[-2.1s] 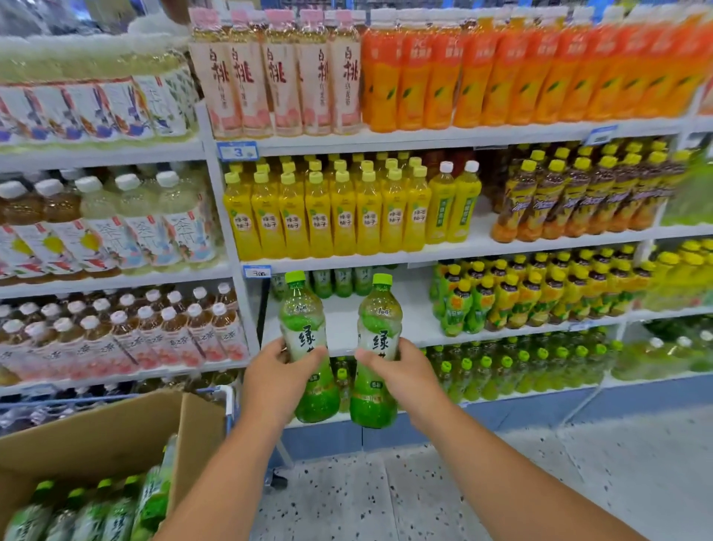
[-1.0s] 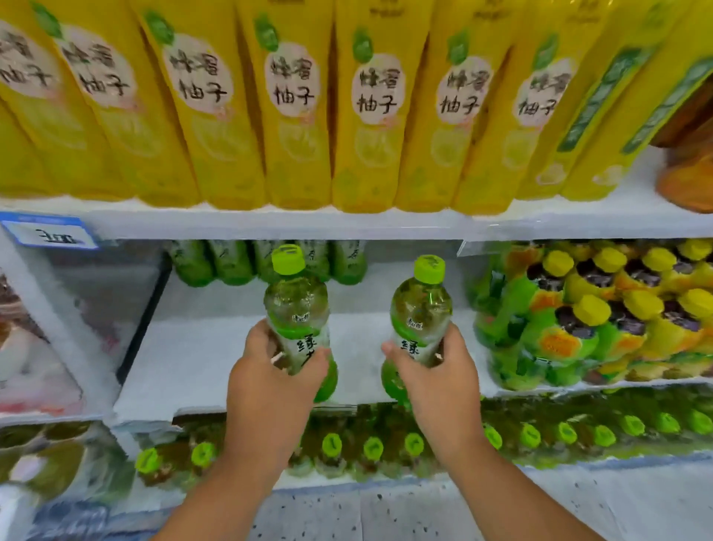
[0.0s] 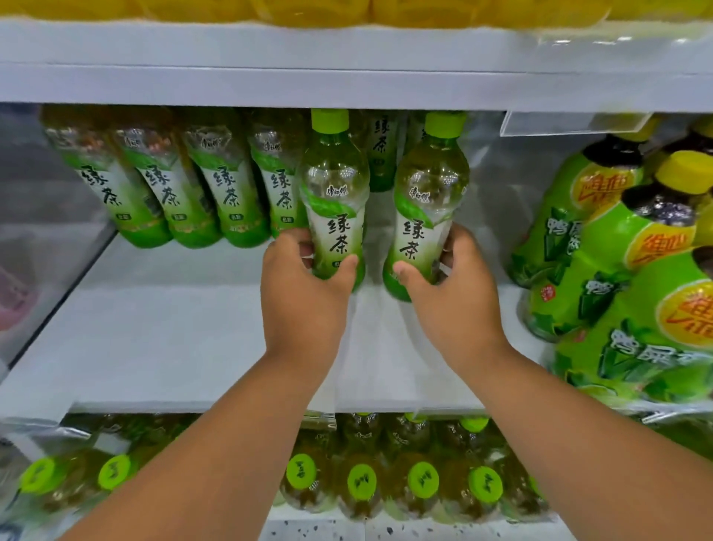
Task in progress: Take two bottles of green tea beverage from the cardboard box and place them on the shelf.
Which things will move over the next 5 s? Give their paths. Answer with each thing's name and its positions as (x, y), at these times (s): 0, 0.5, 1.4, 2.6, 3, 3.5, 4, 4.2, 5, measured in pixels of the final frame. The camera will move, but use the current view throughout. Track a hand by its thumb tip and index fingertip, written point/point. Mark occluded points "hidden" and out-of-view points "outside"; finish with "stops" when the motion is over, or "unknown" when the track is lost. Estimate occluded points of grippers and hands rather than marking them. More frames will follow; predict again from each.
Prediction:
green tea bottle: (334, 203) (336, 184) (344, 168) (339, 212) stops
green tea bottle: (426, 207) (415, 190) (403, 174) (386, 215) stops
left hand: (355, 255)/(324, 239) (354, 233)/(327, 216) (353, 212)/(332, 200) unknown
right hand: (395, 263)/(424, 227) (392, 240)/(418, 210) (384, 226)/(407, 193) unknown

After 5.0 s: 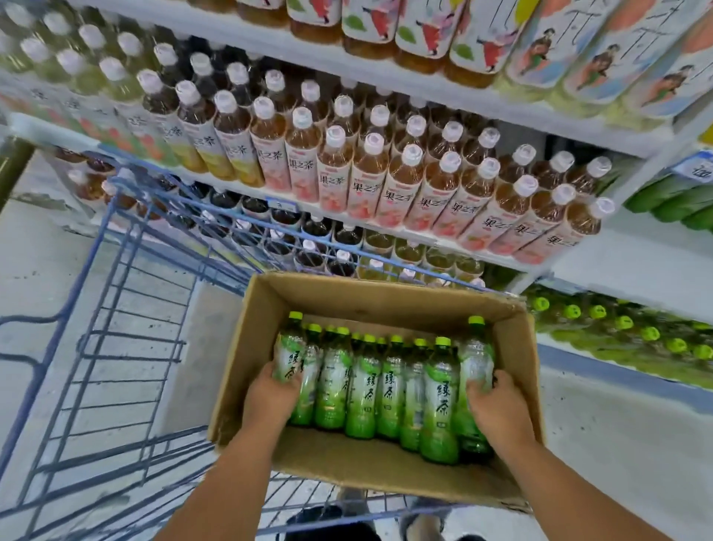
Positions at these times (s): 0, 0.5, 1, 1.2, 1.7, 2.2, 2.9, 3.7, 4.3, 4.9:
green tea bottle: (289, 357) (293, 361) (339, 375) (380, 381) (672, 508) outside outside (693, 280) (709, 225) (712, 204)
green tea bottle: (474, 377) (471, 377) (478, 396) (523, 412) outside outside outside outside outside outside
left hand: (300, 374)/(282, 370) (313, 380)/(286, 388) (368, 395)/(342, 409) (424, 425)/(402, 433) outside outside outside outside outside outside
right hand: (471, 380)/(489, 383) (452, 377)/(477, 385) (464, 391)/(471, 386) (516, 417)/(521, 409) outside outside outside outside outside outside

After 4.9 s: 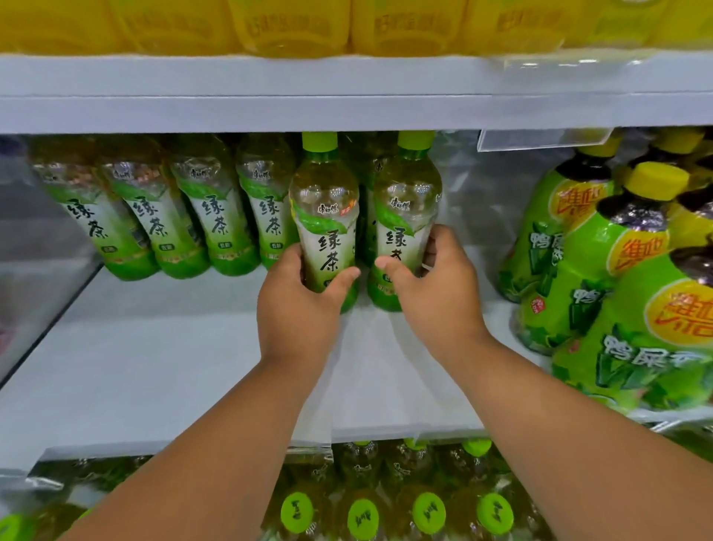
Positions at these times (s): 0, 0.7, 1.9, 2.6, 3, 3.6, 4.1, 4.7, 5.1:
green tea bottle: (326, 223) (330, 214) (331, 214) (405, 221) (441, 205) (436, 190) (437, 187) (445, 177) (445, 177)
green tea bottle: (402, 221) (395, 212) (386, 202) (369, 221) stops
left hand: (355, 265)/(324, 247) (357, 252)/(323, 232) (356, 255)/(327, 233) (380, 285)/(339, 243) (375, 276)/(328, 244) (367, 273)/(327, 251) (365, 272)/(327, 252) (346, 305)/(288, 269) (44, 523)/(7, 406)
right hand: (379, 257)/(408, 234) (373, 242)/(402, 230) (372, 229)/(389, 212) (380, 268)/(406, 235) (413, 231)/(438, 218) (421, 219)/(435, 197) (427, 218)/(434, 197) (408, 290)/(441, 255) (330, 397)/(403, 306)

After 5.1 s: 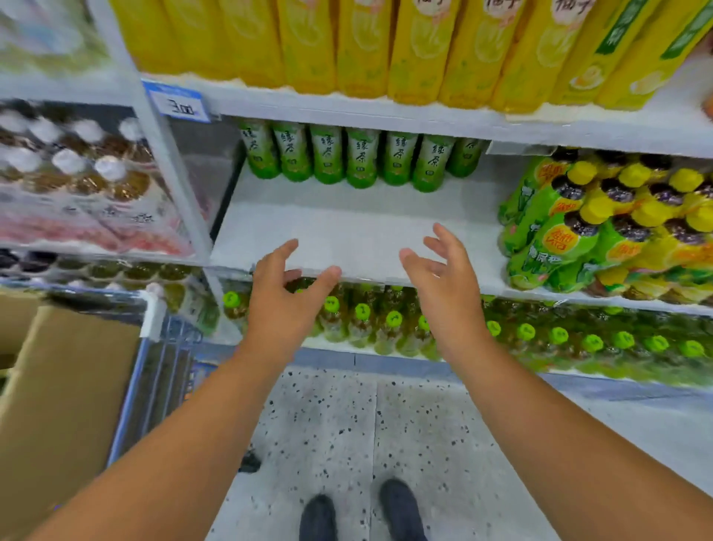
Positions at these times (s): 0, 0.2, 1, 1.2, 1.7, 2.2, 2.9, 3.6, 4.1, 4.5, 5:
green tea bottle: hidden hidden (1, 443) (1, 443) (1, 443) (1, 443) (20, 434) outside outside outside (295, 264)
green tea bottle: hidden hidden hidden (62, 429) (62, 429) (62, 429) (58, 411) (45, 424) outside (101, 387) (388, 289)
left hand: (333, 264)/(296, 237) (240, 284)/(190, 258) unknown
right hand: (406, 246)/(433, 221) (339, 277)/(367, 237) unknown

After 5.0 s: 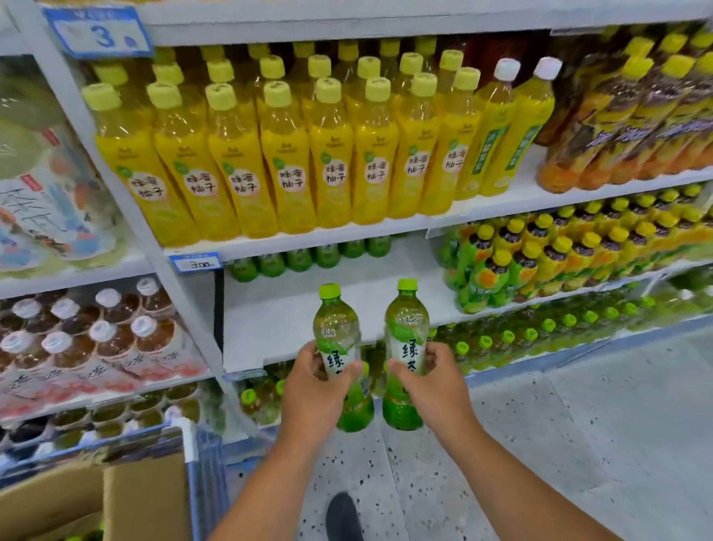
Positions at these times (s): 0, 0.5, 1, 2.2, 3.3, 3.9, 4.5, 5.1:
green tea bottle: (342, 357) (366, 287) (377, 259) (380, 249) (415, 233) (415, 232) (413, 246) (413, 246)
green tea bottle: (405, 355) (419, 278) (419, 249) (409, 240) (409, 240) (409, 240) (409, 240) hidden
left hand: (361, 362)/(341, 345) (381, 293)/(361, 278) (392, 272)/(375, 258) (395, 266)/(381, 248) (391, 265)/(363, 249) (388, 266)/(362, 251) (365, 292)/(332, 278) (270, 345)/(223, 326)
right hand: (388, 357)/(414, 346) (409, 289)/(427, 282) (406, 255)/(424, 243) (410, 242)/(422, 233) (407, 252)/(417, 238) (411, 254)/(418, 236) (403, 284)/(417, 265) (322, 330)/(342, 292)

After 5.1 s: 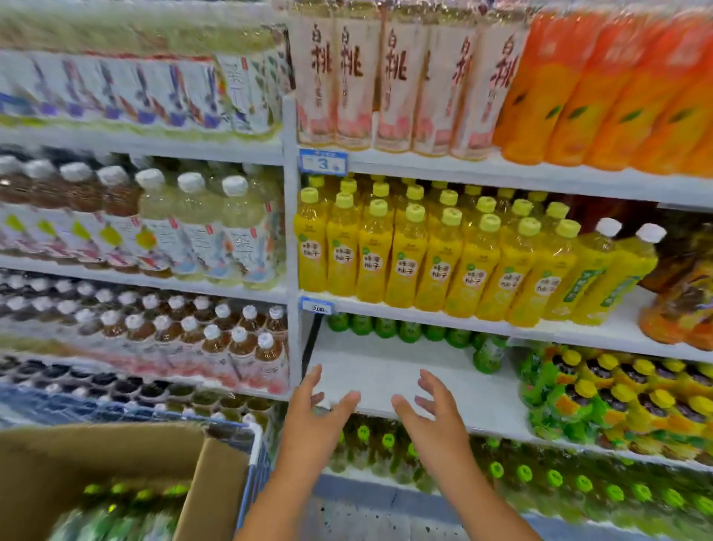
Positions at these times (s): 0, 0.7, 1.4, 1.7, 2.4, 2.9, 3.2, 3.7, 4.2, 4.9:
green tea bottle: hidden (50, 540) (50, 540) (50, 540) outside outside outside (41, 509) outside (341, 476)
green tea bottle: hidden hidden outside outside outside outside outside (89, 510) outside outside
left hand: (353, 388)/(321, 361) outside outside outside (28, 537)/(23, 538) outside outside (19, 510)/(24, 497) outside (347, 489)/(335, 467)
right hand: (395, 392)/(418, 366) outside/(216, 465) outside/(80, 523) outside/(117, 508) outside/(154, 540) outside outside (72, 514)/(96, 504) outside outside/(427, 530)

